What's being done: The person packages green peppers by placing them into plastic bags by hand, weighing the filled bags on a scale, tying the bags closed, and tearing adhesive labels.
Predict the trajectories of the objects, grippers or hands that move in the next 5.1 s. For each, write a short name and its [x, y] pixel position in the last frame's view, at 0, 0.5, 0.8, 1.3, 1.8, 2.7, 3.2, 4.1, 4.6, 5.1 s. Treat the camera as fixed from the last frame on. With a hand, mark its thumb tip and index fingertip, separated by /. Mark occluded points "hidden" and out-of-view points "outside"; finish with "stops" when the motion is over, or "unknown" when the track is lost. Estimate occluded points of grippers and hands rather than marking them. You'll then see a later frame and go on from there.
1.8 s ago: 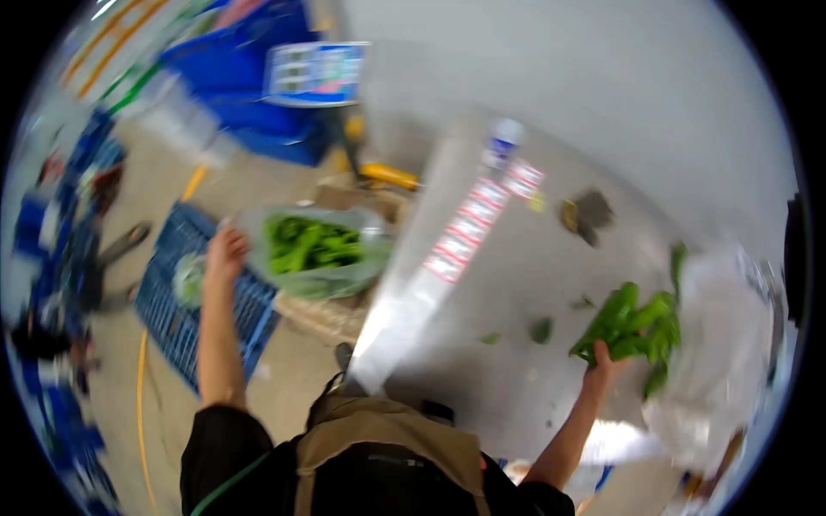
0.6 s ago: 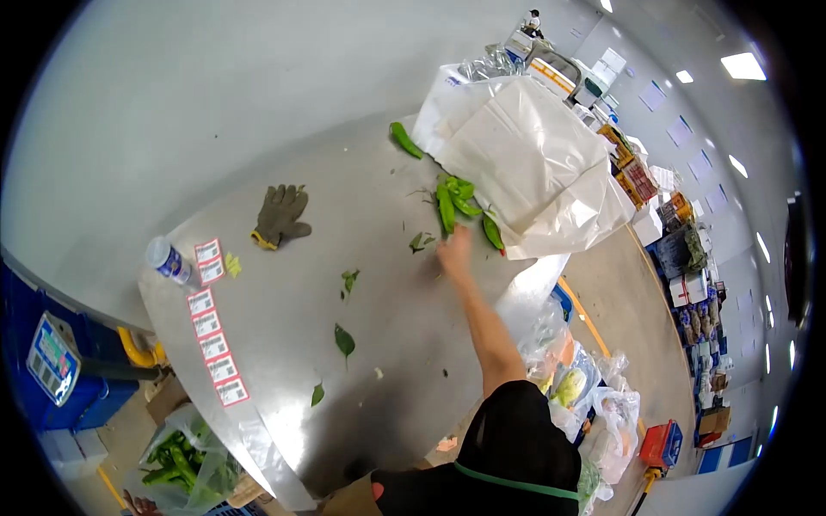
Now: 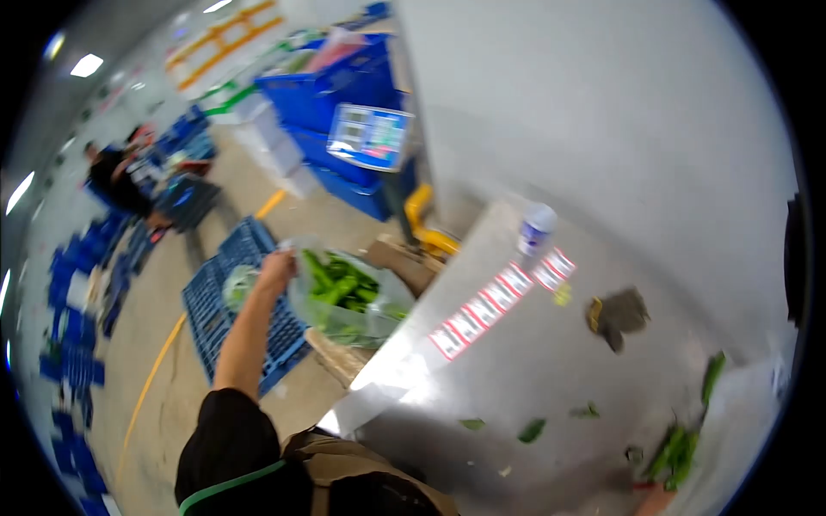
clear plastic bag of green peppers: [346, 294] [346, 298] [348, 299] [347, 299] [336, 297] [354, 295] [347, 294] [350, 294] [355, 307] [358, 308]
handful of green peppers: [672, 455] [679, 430] [668, 438] [639, 455] [343, 307] hidden hidden hidden hidden hidden
left hand: [292, 248]/[291, 256] [292, 256]/[292, 264] [294, 256]/[294, 263] [289, 253]/[293, 256] [271, 245]/[286, 244] [279, 249]/[299, 254] [257, 245]/[270, 238] [318, 290]/[321, 290] [320, 283]/[326, 286] [319, 286]/[318, 285]
right hand: [661, 478]/[673, 480] [605, 376]/[619, 369] [612, 381]/[624, 375] [634, 455]/[642, 443] [347, 330]/[345, 289] [375, 293]/[396, 299] [404, 263]/[401, 267] [307, 263]/[308, 271] [348, 302]/[363, 299] [389, 298]/[392, 303]

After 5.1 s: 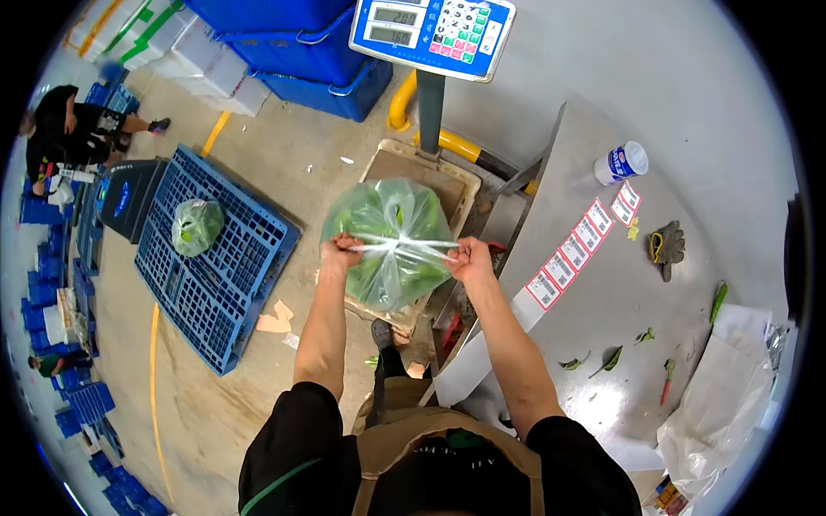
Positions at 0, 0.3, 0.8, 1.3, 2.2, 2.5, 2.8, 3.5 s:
long strip of red-bordered labels: [539, 293] [539, 293] [539, 293] [539, 293] [516, 327] [520, 338] [523, 331] [523, 331]
single barcode label: [542, 290] [542, 290] [542, 290] [542, 290] [520, 318] [559, 312] [561, 228] [433, 239]
left hand: [341, 232]/[340, 232] [345, 229]/[354, 215] [348, 211]/[352, 215] [450, 242]/[445, 217] [490, 352]/[498, 332] [502, 355]/[513, 338] [476, 321]/[469, 302] [391, 264]/[377, 235]
right hand: [458, 240]/[466, 246] [447, 211]/[426, 212] [405, 270]/[411, 269] [544, 309]/[559, 292] [510, 346]/[512, 343] [576, 312]/[575, 309] [578, 240]/[578, 237] [422, 259]/[434, 236]

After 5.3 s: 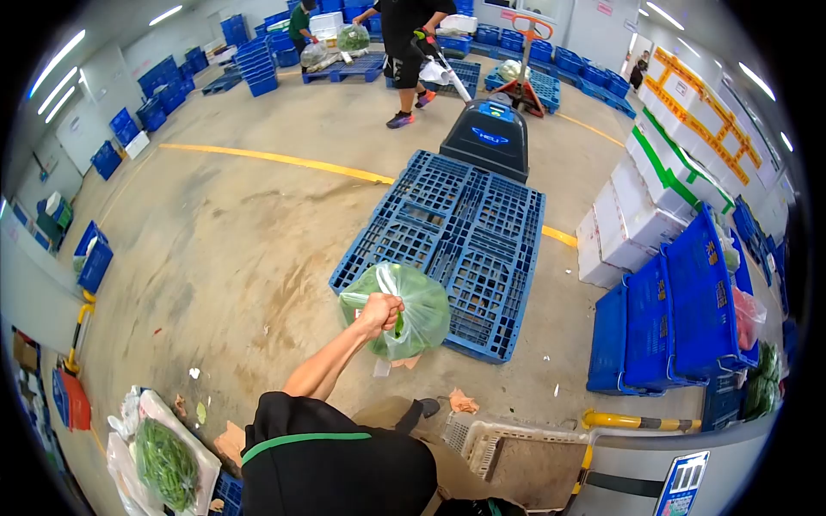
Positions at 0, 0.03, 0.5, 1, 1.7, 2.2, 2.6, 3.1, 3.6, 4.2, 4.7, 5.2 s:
clear plastic bag of green peppers: [398, 318] [395, 313] [386, 370] [397, 334] [408, 295] [413, 310] [411, 310] [406, 327] [407, 334] stops
single barcode label: hidden hidden hidden hidden [407, 296] [424, 304] [425, 308] [431, 333] hidden hidden hidden hidden

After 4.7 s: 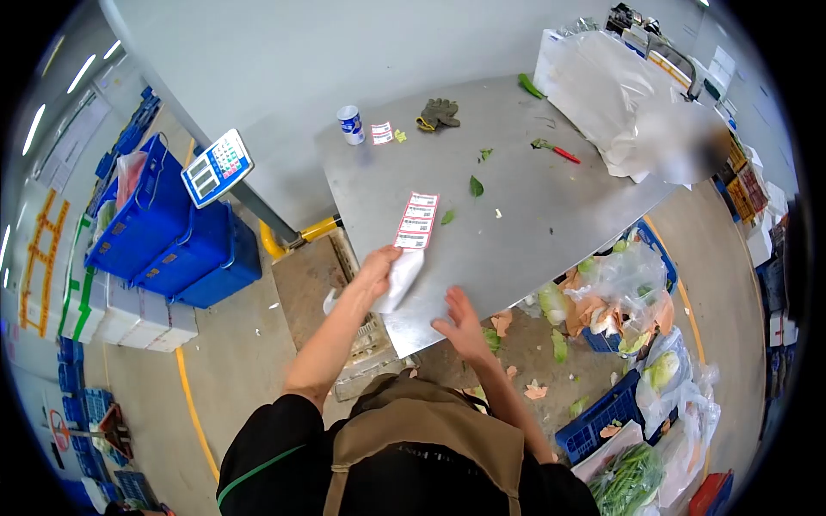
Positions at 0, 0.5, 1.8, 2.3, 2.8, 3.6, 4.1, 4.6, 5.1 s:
long strip of red-bordered labels: [409, 245] [442, 246] [445, 212] stops
empty clear plastic bag: [629, 277] [629, 277] [629, 277] [629, 277] [629, 277] [638, 270] [661, 248] [719, 183] [605, 115]
left hand: [400, 247]/[407, 246] [442, 249]/[448, 245] [441, 203]/[432, 199] [456, 219]/[446, 204] [457, 215]/[449, 205] [600, 232]/[598, 233] [623, 252]/[618, 249] [699, 223]/[689, 171] [563, 80]/[554, 61]
right hand: [438, 321]/[450, 292] [468, 276]/[467, 262] [527, 274]/[526, 263] [550, 260]/[548, 248] [660, 123]/[670, 116] [625, 293]/[633, 309] [690, 256]/[688, 255] [765, 158]/[758, 137] unknown

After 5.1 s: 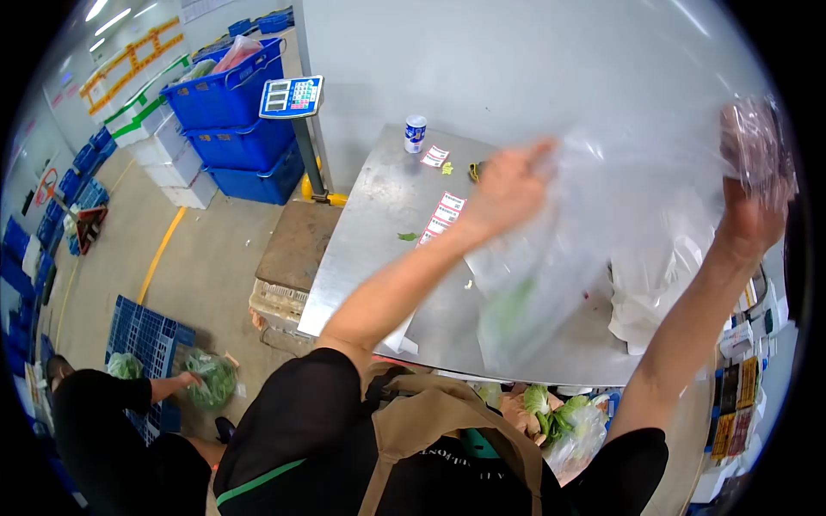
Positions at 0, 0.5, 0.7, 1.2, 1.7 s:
empty clear plastic bag: [581, 239] [518, 230] [490, 335] [514, 454] hidden
left hand: [550, 175]/[557, 153] [425, 180]/[449, 177] [423, 260]/[451, 248] [542, 454]/[560, 448] outside
right hand: [770, 144]/[759, 109] [592, 306]/[598, 281] [515, 398]/[525, 386] outside/[442, 515] outside

